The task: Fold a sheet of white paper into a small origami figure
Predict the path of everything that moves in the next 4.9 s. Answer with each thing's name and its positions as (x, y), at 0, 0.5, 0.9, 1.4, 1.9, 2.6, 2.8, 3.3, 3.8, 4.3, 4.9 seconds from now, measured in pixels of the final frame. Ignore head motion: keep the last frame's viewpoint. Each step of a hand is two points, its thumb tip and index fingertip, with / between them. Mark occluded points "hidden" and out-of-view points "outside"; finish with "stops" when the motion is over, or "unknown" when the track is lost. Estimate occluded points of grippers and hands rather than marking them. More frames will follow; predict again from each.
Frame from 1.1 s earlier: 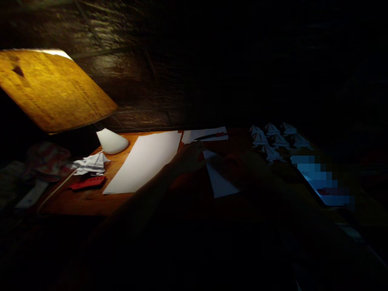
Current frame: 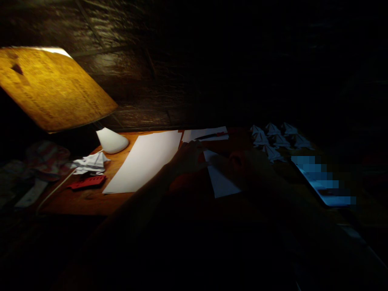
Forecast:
partly folded white paper: (221, 175) (222, 175) (221, 175) (221, 175) (221, 174) (222, 175) (221, 175) (223, 172) (224, 164) (212, 171) (208, 177)
left hand: (209, 164)/(207, 151) (209, 165)/(208, 151) (209, 165)/(208, 150) (209, 166)/(207, 150) (209, 166)/(204, 149) (211, 168)/(206, 150) (213, 170)/(207, 149) (214, 171)/(214, 145) (209, 146)/(204, 133) (215, 153)/(214, 147) (218, 160)/(215, 156)
right hand: (233, 158)/(230, 160) (234, 157)/(232, 159) (232, 159)/(231, 161) (232, 160)/(231, 162) (232, 159)/(232, 162) (226, 162)/(227, 157) (224, 163)/(225, 153) (231, 155)/(229, 157) (234, 146)/(232, 151) (227, 153)/(224, 147) (227, 151)/(226, 150)

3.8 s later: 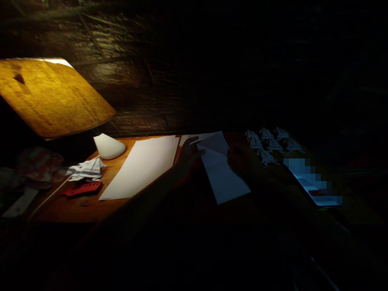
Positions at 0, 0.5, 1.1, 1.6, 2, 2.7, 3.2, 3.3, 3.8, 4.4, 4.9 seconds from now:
partly folded white paper: (221, 168) (209, 175) (206, 181) (205, 177) (207, 179) (210, 179) (208, 178) (209, 178) (210, 176) (210, 179) (210, 180)
left hand: (206, 151)/(201, 138) (211, 157)/(210, 152) (214, 164)/(212, 161) (210, 160)/(211, 158) (207, 164)/(215, 156) (206, 167)/(228, 160) (210, 162)/(215, 156) (209, 162)/(211, 159) (207, 163)/(208, 158) (206, 164)/(215, 161) (204, 167)/(223, 165)
right hand: (230, 150)/(228, 155) (223, 157)/(220, 152) (223, 155)/(222, 154) (227, 156)/(223, 154) (230, 158)/(225, 156) (232, 154)/(226, 154) (229, 155)/(225, 155) (229, 155)/(224, 154) (232, 154)/(227, 153) stops

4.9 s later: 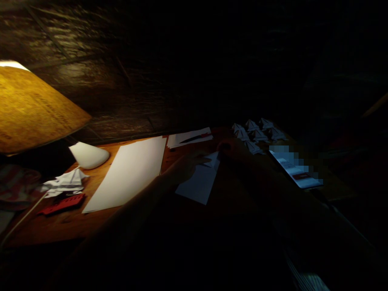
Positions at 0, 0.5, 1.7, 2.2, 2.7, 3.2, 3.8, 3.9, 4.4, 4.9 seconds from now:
left hand: (193, 166)/(212, 161) (208, 178)/(214, 166) (208, 178)/(217, 171) stops

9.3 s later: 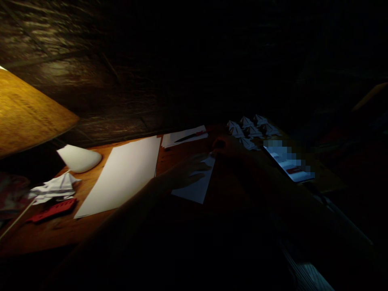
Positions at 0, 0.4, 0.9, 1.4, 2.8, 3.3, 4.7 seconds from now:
left hand: (203, 175)/(211, 171) (204, 175)/(210, 171) (203, 176)/(211, 171) (203, 177)/(211, 172) (203, 176)/(211, 170) (202, 177)/(210, 171) (210, 183)/(216, 164)
right hand: (215, 150)/(213, 147) (215, 150)/(213, 147) (216, 149)/(213, 148) (216, 149)/(213, 147) (222, 151)/(211, 152) (220, 151)/(213, 153) (219, 153)/(212, 153)

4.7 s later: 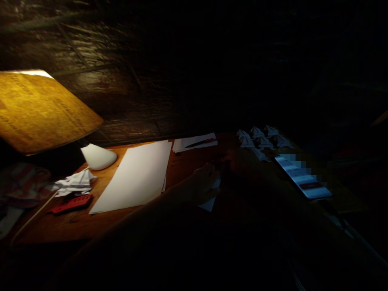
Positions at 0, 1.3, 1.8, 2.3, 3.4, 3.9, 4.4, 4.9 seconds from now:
left hand: (219, 190)/(226, 172) (218, 195)/(221, 184) unknown
right hand: (229, 161)/(221, 160) (220, 168)/(225, 163) (220, 170)/(226, 163) (220, 170)/(226, 164) (221, 170)/(225, 164) (222, 170)/(224, 163) (222, 168)/(224, 161) (221, 166)/(223, 161)

